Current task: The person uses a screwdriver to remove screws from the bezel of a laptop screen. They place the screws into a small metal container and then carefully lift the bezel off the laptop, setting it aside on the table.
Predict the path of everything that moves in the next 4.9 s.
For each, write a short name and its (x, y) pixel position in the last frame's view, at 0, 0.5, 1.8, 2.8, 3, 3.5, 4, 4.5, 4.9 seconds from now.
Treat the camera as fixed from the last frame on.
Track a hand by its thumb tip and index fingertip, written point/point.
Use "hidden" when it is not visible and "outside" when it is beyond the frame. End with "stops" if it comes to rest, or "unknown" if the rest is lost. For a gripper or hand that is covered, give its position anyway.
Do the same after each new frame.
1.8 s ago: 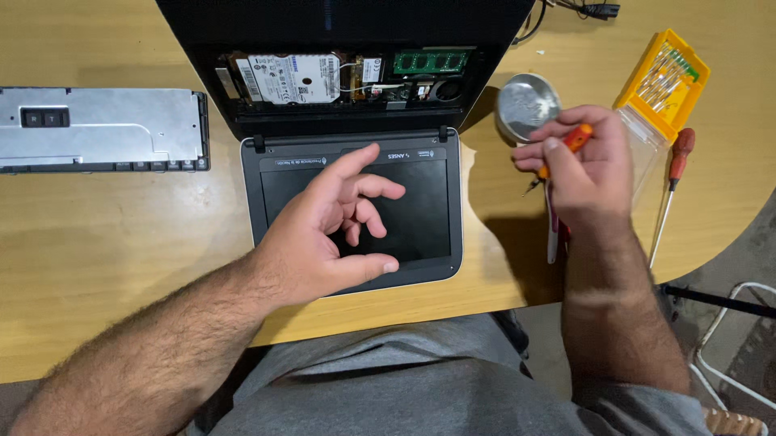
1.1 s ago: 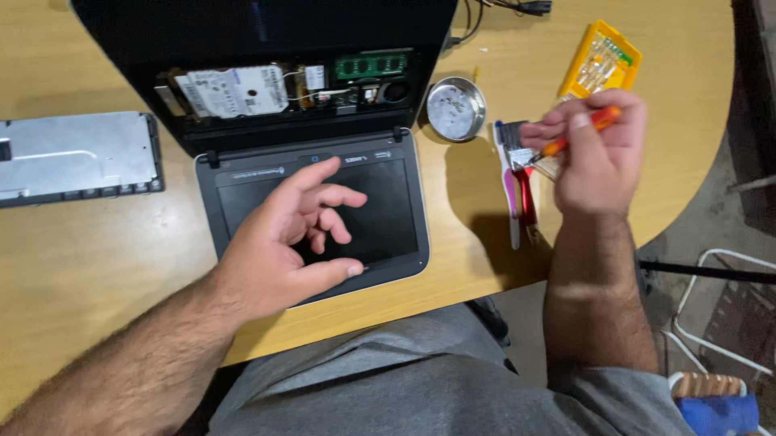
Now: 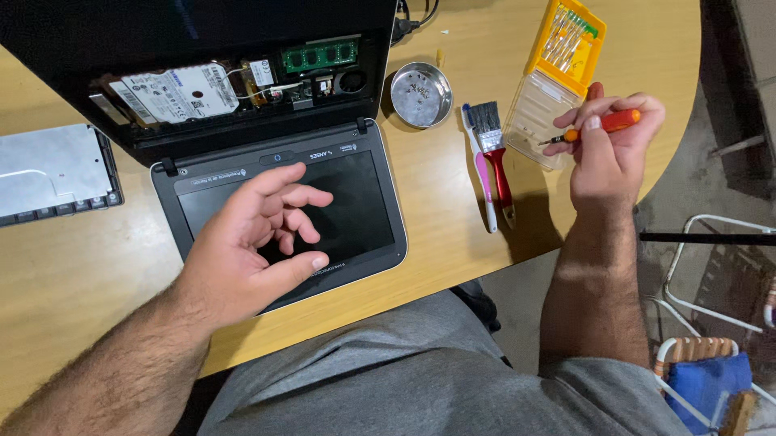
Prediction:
small orange-red precision screwdriver: (597, 126) (588, 121) (554, 157) (253, 321) (256, 357) (317, 335) (566, 136) (572, 140) (579, 143)
left hand: (322, 259)/(303, 169) (321, 258)/(303, 169) (324, 256)/(321, 192) (331, 245)/(328, 243) (341, 281)/(327, 273) (335, 306)/(303, 287) (325, 255)/(314, 252) (330, 251)/(319, 248) (328, 253)/(320, 249)
right hand: (593, 124)/(619, 107) (593, 115)/(612, 101) (568, 138)/(583, 133) (381, 238)/(400, 210) (330, 279)/(315, 278) (340, 300)/(308, 283) (546, 130)/(545, 123) (560, 140)/(548, 124) (558, 134)/(550, 123)

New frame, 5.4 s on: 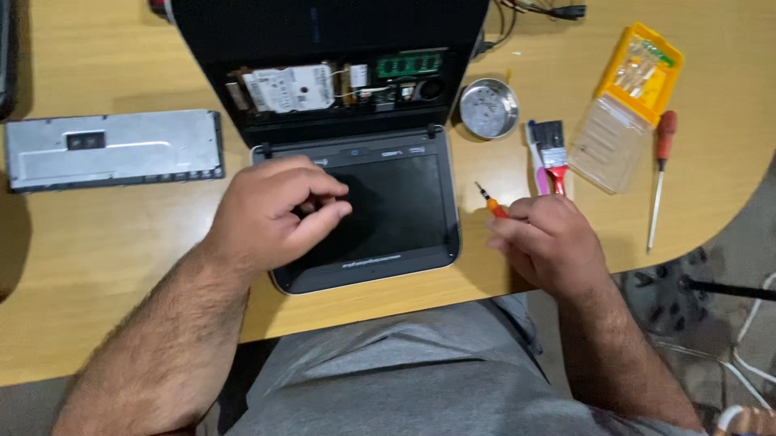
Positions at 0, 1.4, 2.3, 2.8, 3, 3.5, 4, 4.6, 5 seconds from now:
left hand: (348, 203)/(345, 198) (376, 280)/(357, 252) (393, 282)/(367, 249) (394, 282)/(371, 245) (392, 283)/(375, 240) (388, 283)/(373, 250) (310, 291)/(311, 269) (335, 284)/(325, 261) (338, 296)/(319, 270)
right hand: (496, 240)/(488, 219) (411, 276)/(405, 249) (413, 277)/(411, 251) (406, 280)/(408, 251) (407, 280)/(410, 251) (405, 280)/(408, 250) (400, 277)/(406, 252) (398, 280)/(405, 256) (397, 283)/(415, 259)

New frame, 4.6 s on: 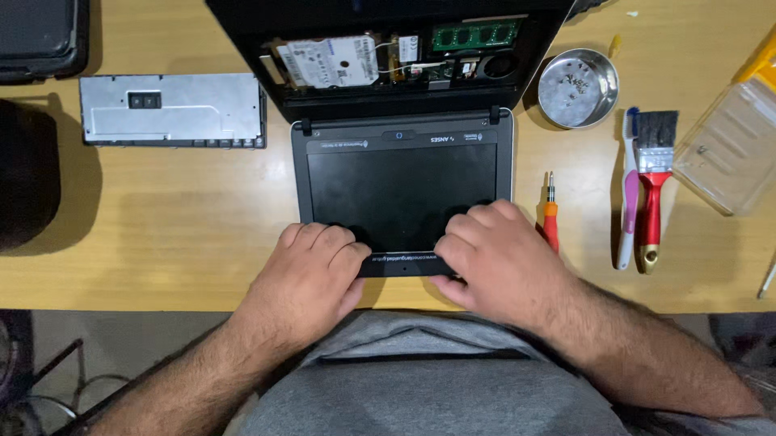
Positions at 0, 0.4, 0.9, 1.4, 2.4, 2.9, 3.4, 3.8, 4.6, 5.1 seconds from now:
dark grey laptop screen bezel: (404, 197) (404, 197) (404, 199) (404, 199) (400, 202) (398, 205) (400, 206) (397, 213) (382, 226) (381, 254)
left hand: (367, 276)/(360, 252) (370, 286)/(354, 257) (373, 288)/(364, 263) (347, 244)/(338, 213) (302, 172)/(295, 129) (298, 183)/(315, 174) (320, 261)/(320, 235) (322, 277)/(323, 241) (270, 240)/(279, 240) (278, 247)/(286, 244)
right hand: (434, 281)/(447, 255) (434, 283)/(456, 261) (424, 286)/(443, 249) (419, 282)/(442, 249) (421, 285)/(437, 245) (433, 285)/(444, 255) (456, 284)/(474, 255) (452, 297)/(479, 267) (474, 342)/(500, 294) (516, 244)/(524, 206)

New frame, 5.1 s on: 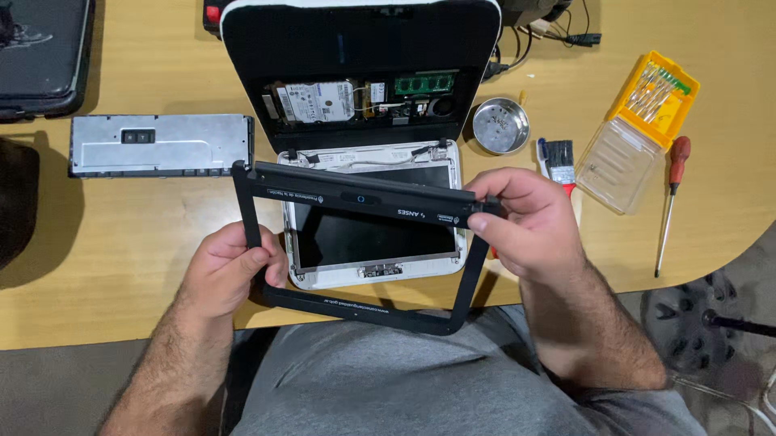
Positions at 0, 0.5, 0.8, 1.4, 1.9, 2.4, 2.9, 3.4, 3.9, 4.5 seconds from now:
dark grey laptop screen bezel: (361, 252) (365, 264) (367, 267) (372, 257) (209, 226) (141, 196) (170, 160) (174, 152) (168, 152) (174, 153)
black hard case with white graphic: (27, 46) (27, 46) (27, 46) (27, 46) (27, 46) (27, 46) (27, 46) (27, 46) (27, 46) outside
left hand: (269, 251)/(275, 251) (266, 254)/(272, 256) (268, 254)/(273, 257) (261, 259)/(270, 259) (87, 308)/(116, 297) outside/(40, 222) (64, 164)/(60, 167) (79, 165)/(50, 150) (85, 123)/(25, 101) (101, 113)/(49, 88)
right hand: (469, 225)/(471, 197) (466, 249)/(468, 222) (470, 253)/(475, 231) (480, 246)/(479, 205) (449, 261)/(443, 245) (450, 264)/(446, 256) (449, 263)/(446, 257) (449, 261)/(444, 253) stops

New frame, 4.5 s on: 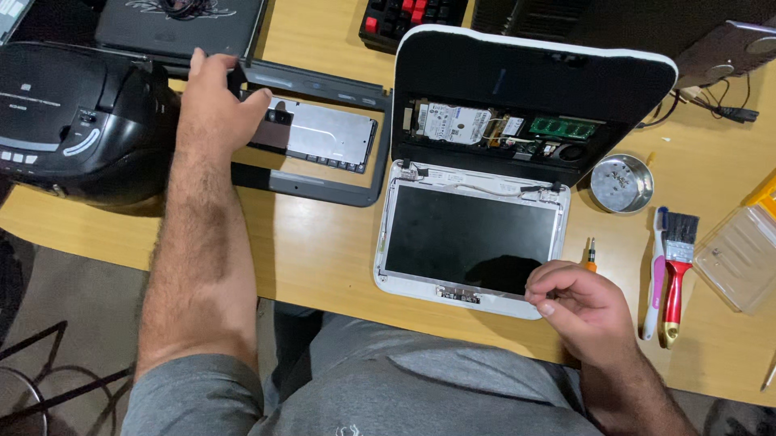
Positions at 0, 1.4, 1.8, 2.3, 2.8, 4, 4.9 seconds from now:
small orange-red precision screwdriver: (590, 260) (590, 260) (594, 274) (598, 280) (636, 257) (603, 197) (602, 195)
black hard case with white graphic: (179, 17) (329, 13) stops
left hand: (264, 91)/(231, 63) (235, 99)/(240, 82) (325, 137)/(333, 135) (444, 211)/(455, 195) (438, 221)/(458, 192) (445, 210)/(453, 201) (442, 216)/(451, 200)
right hand: (538, 301)/(535, 293) (538, 300)/(534, 292) (592, 303)/(598, 288) (603, 289)/(600, 270) (657, 268)/(647, 245) (591, 195)/(595, 188) (581, 193)/(592, 187)

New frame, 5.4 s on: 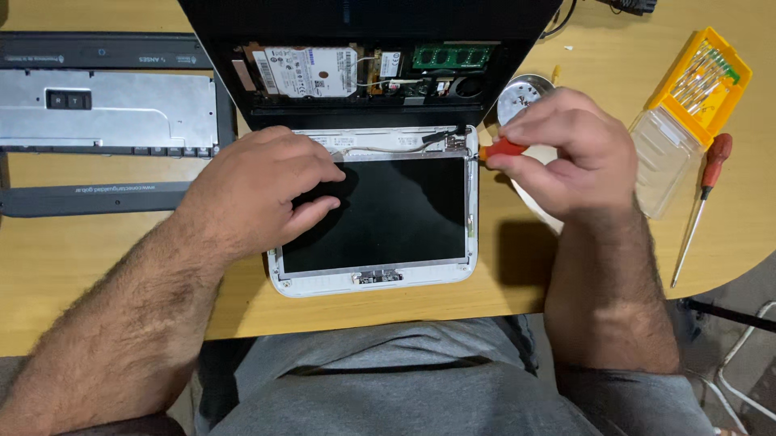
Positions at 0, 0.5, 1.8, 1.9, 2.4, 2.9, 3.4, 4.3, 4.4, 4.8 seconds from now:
small orange-red precision screwdriver: (500, 150) (501, 149) (503, 152) (503, 155) (507, 136) (500, 143) (499, 143) (457, 200) (450, 201) (468, 203)
left hand: (335, 203)/(340, 178) (335, 207)/(342, 176) (349, 210)/(351, 189) (362, 217)/(366, 194) (374, 199)/(374, 182) (375, 205)/(377, 192) (376, 206)/(378, 193) (404, 220)/(404, 196) (401, 217)/(402, 203) (402, 218)/(393, 217)
right hand: (485, 157)/(513, 138) (524, 150)/(501, 148) (513, 147)/(509, 140) (493, 156)/(506, 140) (495, 141)/(504, 118) (517, 140)/(500, 119) (498, 142)/(486, 118) (474, 199)/(483, 184) (464, 201)/(474, 186) (488, 196)/(490, 189)

